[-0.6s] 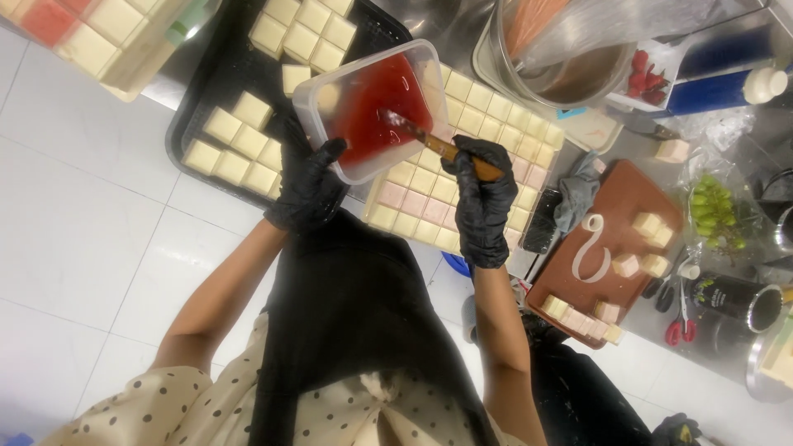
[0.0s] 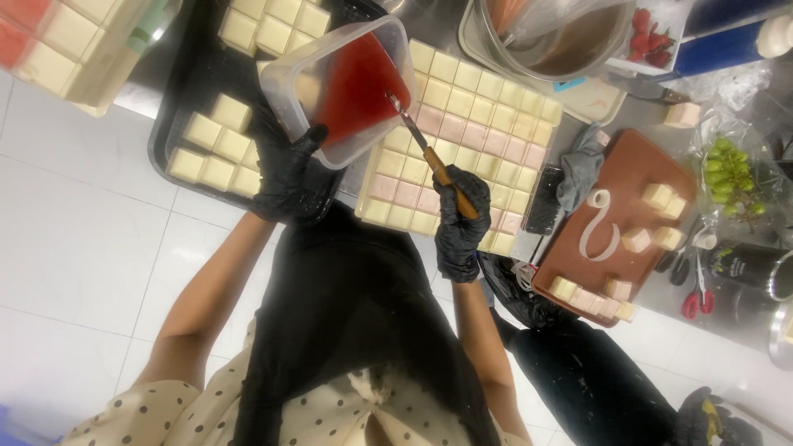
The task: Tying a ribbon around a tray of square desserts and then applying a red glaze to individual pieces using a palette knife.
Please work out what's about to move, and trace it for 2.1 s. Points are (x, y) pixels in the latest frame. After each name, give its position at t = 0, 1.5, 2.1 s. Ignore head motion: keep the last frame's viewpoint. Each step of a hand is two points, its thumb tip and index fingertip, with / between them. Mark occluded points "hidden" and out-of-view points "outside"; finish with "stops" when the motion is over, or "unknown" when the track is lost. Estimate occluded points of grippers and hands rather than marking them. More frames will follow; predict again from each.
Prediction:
wooden-handled palette knife: (431, 156) (420, 167) (421, 165)
right hand: (450, 188)/(458, 174) (423, 197)/(432, 181) (423, 200)/(434, 185)

